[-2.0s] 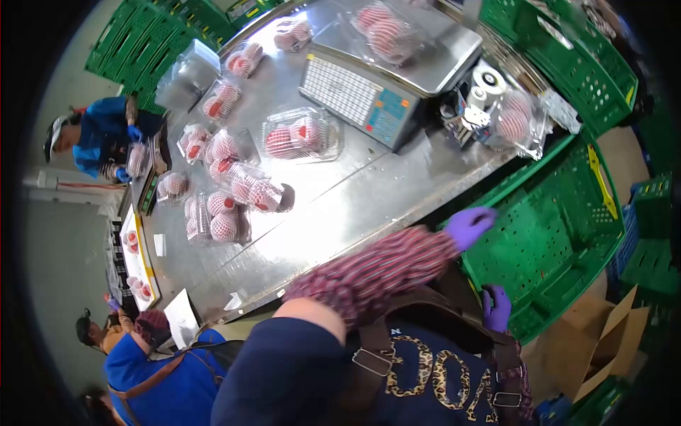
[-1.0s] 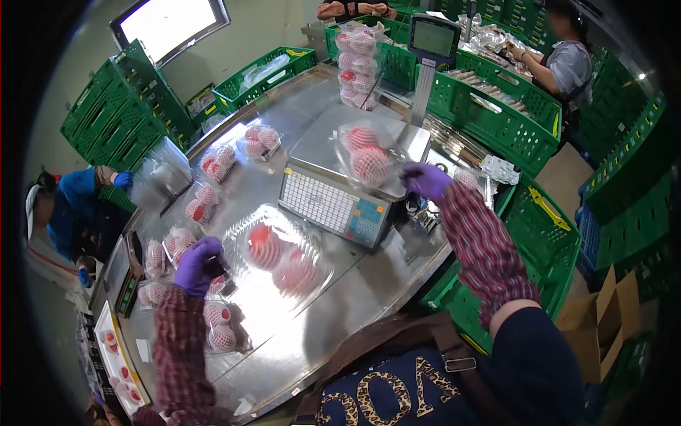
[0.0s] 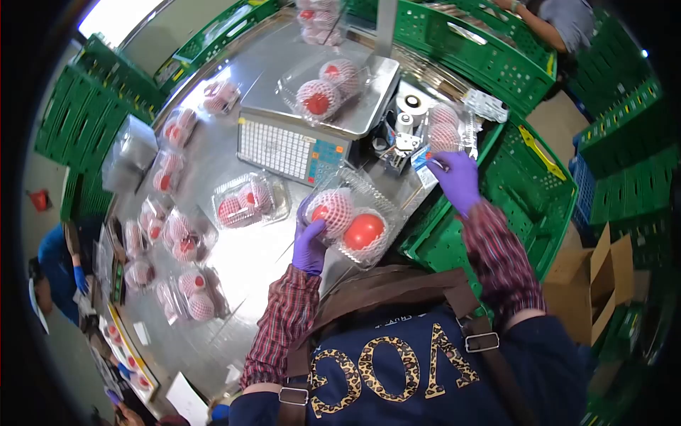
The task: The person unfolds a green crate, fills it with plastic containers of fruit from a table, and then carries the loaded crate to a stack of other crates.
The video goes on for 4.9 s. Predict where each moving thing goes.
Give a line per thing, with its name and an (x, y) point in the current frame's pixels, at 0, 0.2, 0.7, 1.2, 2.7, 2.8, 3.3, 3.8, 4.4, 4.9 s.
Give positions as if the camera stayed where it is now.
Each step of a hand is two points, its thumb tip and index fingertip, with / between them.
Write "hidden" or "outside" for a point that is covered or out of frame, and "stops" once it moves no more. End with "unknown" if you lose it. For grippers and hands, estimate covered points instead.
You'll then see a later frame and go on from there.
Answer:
clear container of two fruits: (349, 220) (355, 204) (480, 251) (442, 255) stops
clear container of two fruits: (328, 88) (328, 88) (328, 88) (328, 88) (433, 206) (493, 225) (474, 209) stops
clear container of two fruits: (247, 201) (247, 201) (247, 201) (220, 198) (310, 98) (310, 98) (310, 98) (337, 100) (340, 208) (420, 170)
clear container of two fruits: (197, 296) (197, 296) (197, 296) (197, 296) (197, 296) (197, 296) (197, 296) (239, 155) (314, 90) (314, 90)
left hand: (321, 221)/(312, 196) (337, 214)/(320, 188) (247, 261)/(242, 254) (194, 224)/(191, 222) (391, 225)/(378, 191) (346, 252)/(340, 234) (188, 338)/(182, 333) (209, 212)/(205, 201) (306, 208)/(312, 193) (403, 195)/(372, 161)
right hand: (428, 166)/(434, 160) (391, 202)/(400, 184) (498, 266)/(491, 263) (390, 87)/(389, 86) (475, 224)/(461, 217) (517, 240)/(498, 234) (470, 150)/(471, 139) (382, 126)/(380, 125) (423, 152)/(433, 138) (450, 202)/(458, 181)

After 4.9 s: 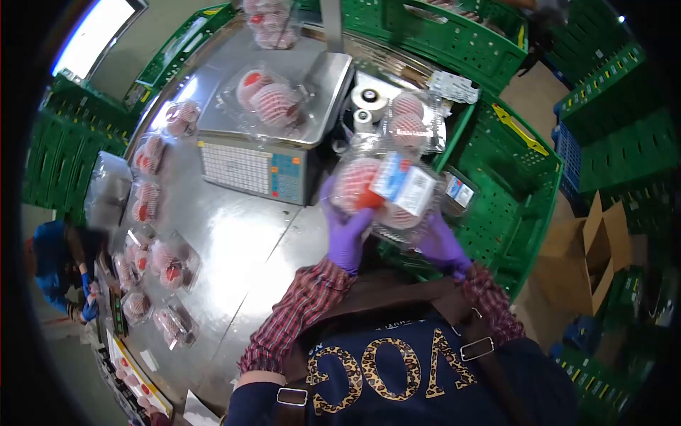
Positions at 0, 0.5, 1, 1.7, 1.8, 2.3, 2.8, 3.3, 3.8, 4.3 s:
clear container of two fruits: (383, 190) (488, 182) (474, 173) stops
clear container of two fruits: (268, 99) (268, 99) (268, 99) (329, 173) (313, 207) (334, 249) (337, 265) (325, 239) (473, 174) (490, 139)
clear container of three fruits: (170, 263) (170, 263) (170, 263) (245, 116) stops
left hand: (367, 218)/(335, 182) (232, 306)/(232, 302) (174, 292)/(174, 290) (255, 186)/(289, 177) (263, 198)/(302, 183) (303, 232)/(322, 220) (281, 251)/(326, 238) (318, 261)/(301, 225) (442, 223)/(424, 181) (323, 271)/(317, 263)
right hand: (423, 214)/(431, 188) (501, 186)/(501, 183) (318, 108)/(316, 102) (368, 252)/(370, 240) (362, 260)/(363, 247) (393, 210)/(392, 205) (385, 233)/(368, 232) (373, 243)/(376, 234) (500, 196)/(488, 182) (497, 151)/(494, 149)

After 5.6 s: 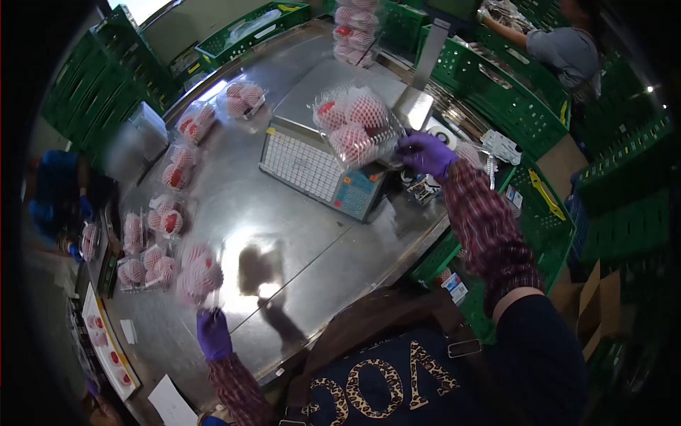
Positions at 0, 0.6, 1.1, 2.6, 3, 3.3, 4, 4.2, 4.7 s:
clear container of three fruits: (353, 125) (397, 217) (406, 227) hidden hidden hidden (486, 306) stops
clear container of three fruits: (199, 275) (376, 106) (376, 106) (388, 128) (422, 222) (384, 249) (508, 254) (519, 283) hidden
clear container of two fruits: hidden (169, 219) (169, 219) (268, 194) (369, 122) stops
left hand: (204, 315)/(203, 312) (368, 203)/(380, 196) (405, 243)/(381, 212) (250, 241)/(247, 230) (346, 174)/(352, 168) (349, 242)/(356, 227) (417, 258)/(403, 231) (286, 282)/(291, 276) (177, 280)/(179, 278)
right hand: (404, 143)/(400, 137) (457, 248)/(449, 231) (447, 228)/(455, 214) (413, 172)/(415, 165) (460, 258)/(453, 232) (453, 197)/(463, 183) (523, 271)/(516, 263) (526, 292)/(530, 285) (454, 164)/(450, 157)

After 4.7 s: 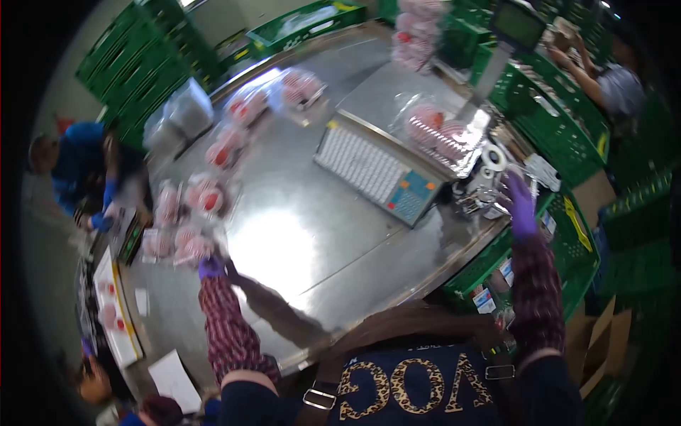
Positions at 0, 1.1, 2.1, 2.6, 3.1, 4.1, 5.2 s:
clear container of two fruits: (438, 132) (443, 247) (566, 273) (563, 274) stops
clear container of three fruits: (193, 245) (441, 125) (441, 125) (441, 125) (429, 122) (435, 237) (573, 248)
clear container of three fruits: (206, 196) (206, 196) (206, 196) (206, 196) (221, 187) (419, 112) (419, 112)
left hand: (209, 255)/(212, 254) (425, 241)/(421, 213) (406, 269)/(397, 260) (217, 269)/(208, 262) (221, 202)/(221, 198) (422, 241)/(413, 217) (529, 277)/(538, 254)
right hand: (517, 183)/(513, 175) (512, 212)/(523, 200) (575, 275)/(577, 274) (538, 217)/(538, 207) (479, 143)/(474, 141) (509, 215)/(513, 212) (584, 265)/(584, 258)

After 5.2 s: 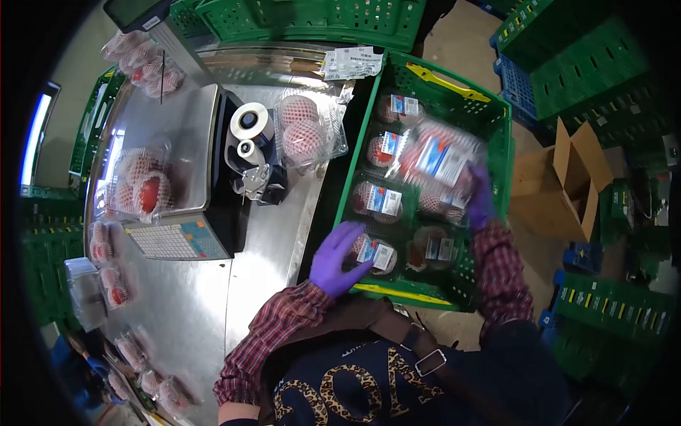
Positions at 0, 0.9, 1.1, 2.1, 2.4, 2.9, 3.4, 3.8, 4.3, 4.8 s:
clear container of three fruits: (436, 157) (464, 144) (474, 155) (450, 142) stops
clear container of three fruits: (144, 181) (144, 181) (144, 181) (144, 181) (147, 198) (200, 240) (241, 309) (236, 314) (389, 296) (350, 280)
clear container of two fruits: hidden hidden (142, 373) (153, 321) (135, 329) (121, 209) (157, 200) stops
left hand: (368, 262)/(361, 227) (352, 281)/(359, 264) (368, 294)/(375, 286) (165, 343)/(161, 337) (129, 345)/(130, 344) (131, 240)/(124, 235) (208, 333)/(216, 305) (228, 334)/(212, 307) (214, 380)/(213, 374) (202, 409)/(206, 412)
right hand: (470, 168)/(469, 151) (475, 137)/(467, 136) (487, 145)/(489, 137) (167, 251)/(177, 235) (163, 172)/(172, 162) (264, 258)/(262, 246) (267, 245)/(271, 220) (249, 318)/(242, 290) (408, 261)/(413, 244) (270, 202)/(274, 181)

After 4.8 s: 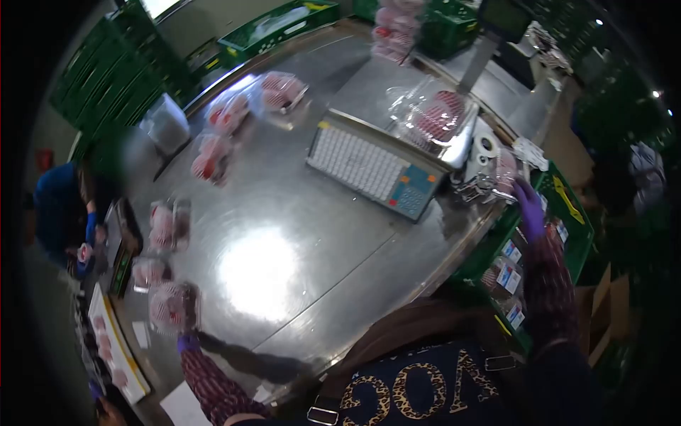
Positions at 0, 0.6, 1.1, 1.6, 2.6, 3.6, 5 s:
clear container of two fruits: (434, 115) (477, 145) (464, 227) (500, 227) hidden (545, 234) (545, 234)
clear container of three fruits: (173, 307) (336, 143) (424, 102) (424, 102) (424, 102) (442, 224) (546, 219)
clear container of two fruits: (211, 158) (211, 158) (211, 158) (211, 158) (213, 158) (438, 108) (438, 108)
clear container of fruit: (165, 224) (165, 224) (165, 224) (165, 224) (165, 224) (165, 224) (202, 249)
left hand: (192, 330)/(191, 335) (321, 198)/(322, 190) (436, 222)/(434, 206) (475, 236)/(451, 204) (217, 188)/(219, 189) (433, 210)/(433, 198) (210, 277)/(210, 279)
right hand: (517, 187)/(516, 178) (505, 179)/(500, 178) (516, 228)/(521, 210) (518, 226)/(526, 210) (476, 164)/(473, 159) (516, 212)/(516, 201) (547, 197)/(548, 189)

